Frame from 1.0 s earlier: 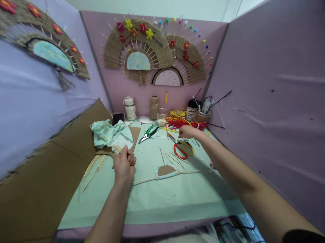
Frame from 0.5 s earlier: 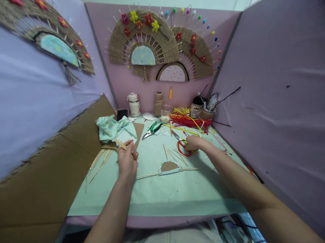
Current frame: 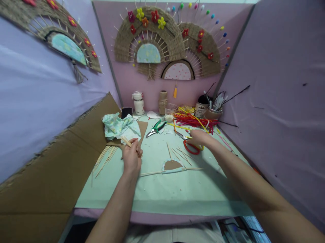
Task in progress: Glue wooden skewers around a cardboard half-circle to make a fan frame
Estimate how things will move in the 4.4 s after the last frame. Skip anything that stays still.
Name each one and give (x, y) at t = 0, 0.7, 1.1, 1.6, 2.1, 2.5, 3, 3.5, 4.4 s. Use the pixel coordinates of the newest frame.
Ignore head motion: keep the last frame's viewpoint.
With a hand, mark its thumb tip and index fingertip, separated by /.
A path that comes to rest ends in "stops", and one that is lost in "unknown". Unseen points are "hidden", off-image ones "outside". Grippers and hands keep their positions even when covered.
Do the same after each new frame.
floral fabric-covered half-circle: (168, 129) (164, 124) (162, 122) (156, 132) (146, 136) (150, 155) (147, 160) (150, 163) (150, 163)
bunch of short wooden skewers: (127, 142) (126, 143) (127, 143) (135, 142) (133, 143) (129, 144) (128, 143) (138, 147) (125, 147)
left hand: (140, 139)/(136, 140) (138, 139)/(135, 140) (139, 139)/(135, 141) (146, 140)/(143, 139) (144, 142)/(141, 144) (138, 141)/(138, 143) (136, 140)/(138, 142) (139, 140)/(143, 138) (122, 140)/(128, 138)
right hand: (187, 141)/(190, 140) (157, 130)/(160, 128) (162, 122)/(166, 121) (161, 128)/(159, 127) (150, 137)/(146, 121) (152, 153)/(147, 149) (153, 167)/(143, 158) (146, 146)/(144, 149) (159, 168)/(161, 169)

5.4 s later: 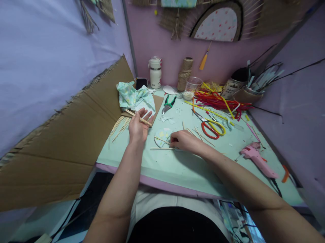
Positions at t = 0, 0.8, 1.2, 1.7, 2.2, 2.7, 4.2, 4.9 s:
bunch of short wooden skewers: (140, 119) (140, 118) (140, 118) (163, 122) (153, 121) (144, 118) (145, 118) (165, 122)
short wooden skewer: hidden hidden hidden hidden (168, 124) (166, 138) stops
left hand: (137, 111)/(144, 110) (138, 110)/(144, 110) (138, 111)/(145, 110) (167, 116)/(174, 114) (152, 111)/(158, 108) (142, 110)/(148, 107) (143, 109)/(149, 107) (171, 118)/(177, 116)
right hand: (171, 145)/(172, 146) (173, 145)/(171, 148) (172, 145)/(171, 147) (169, 127)/(166, 128) (173, 130)/(173, 132) (176, 140)/(176, 143) (174, 141)/(174, 144) (169, 129)/(168, 130)

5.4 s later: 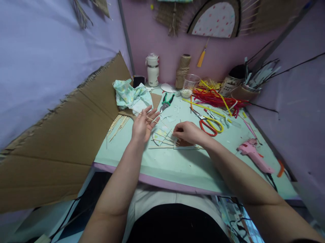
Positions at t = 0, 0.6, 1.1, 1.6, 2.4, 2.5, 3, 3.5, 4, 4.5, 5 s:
short wooden skewer: hidden hidden hidden hidden (166, 122) (171, 122) (171, 130) stops
left hand: (144, 109)/(152, 106) (142, 109)/(150, 106) (142, 109)/(150, 105) (143, 108)/(150, 105) (171, 116)/(176, 114) (167, 114)/(170, 111) (159, 119)/(159, 112) (158, 122)/(159, 115) (152, 127)/(158, 119) (149, 136)/(159, 120) (152, 136)/(161, 115)
right hand: (174, 133)/(175, 136) (174, 136)/(175, 138) (173, 136)/(174, 138) (173, 136)/(173, 138) (171, 126)/(169, 128) (175, 127)/(174, 130) (177, 133)/(175, 135) (176, 134)/(175, 136) (180, 132)/(179, 134) (180, 136)/(177, 134) (180, 136)/(177, 135)

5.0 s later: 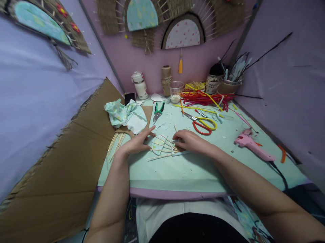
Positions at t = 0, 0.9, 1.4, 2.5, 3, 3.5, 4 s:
red and yellow handled scissors: (200, 122) (200, 122) (200, 122) (201, 124) (183, 114) (175, 114) (170, 116)
left hand: (150, 148)/(155, 126) (151, 140)/(156, 124) (165, 142)/(168, 125) (164, 140)/(166, 126) (161, 141)/(162, 128) (160, 143)/(162, 131) (158, 139)/(160, 129)
right hand: (177, 142)/(174, 142) (175, 140)/(173, 140) (171, 139)/(170, 139) (209, 130)/(212, 131) (195, 112)/(191, 110) (183, 110)/(179, 110) (176, 114)/(174, 111)

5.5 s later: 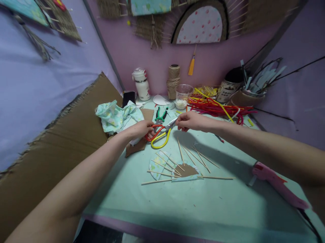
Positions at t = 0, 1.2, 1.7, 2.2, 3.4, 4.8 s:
red and yellow handled scissors: (162, 132) (173, 138) (176, 139) (177, 139) (176, 140) (176, 142)
left hand: (155, 130)/(158, 131) (161, 129)/(164, 131) (154, 145)/(157, 142) (158, 156)/(160, 146) (150, 159)/(151, 148) (159, 148)/(159, 151)
right hand: (173, 126)/(177, 127) (182, 134)/(180, 134) (186, 135)/(183, 135) (188, 134)/(184, 135) (187, 136)/(182, 133) (181, 154)/(180, 156)

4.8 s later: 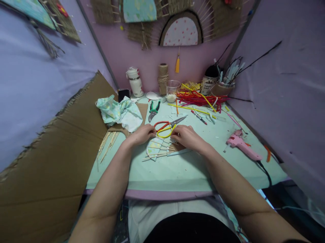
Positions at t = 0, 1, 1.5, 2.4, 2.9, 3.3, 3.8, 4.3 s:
left hand: (155, 133)/(155, 136) (157, 127)/(158, 128) (158, 127)/(158, 129) (159, 128)/(159, 129) (159, 127)/(159, 128) (159, 127)/(159, 128) (161, 126)/(160, 126) (163, 126)/(162, 126)
right hand: (173, 135)/(172, 138) (175, 140)/(174, 144) (176, 140)/(174, 143) (176, 141)/(176, 142) (176, 141)/(176, 142) (176, 140)/(176, 142) (174, 141)/(175, 143) (176, 139)/(176, 142)

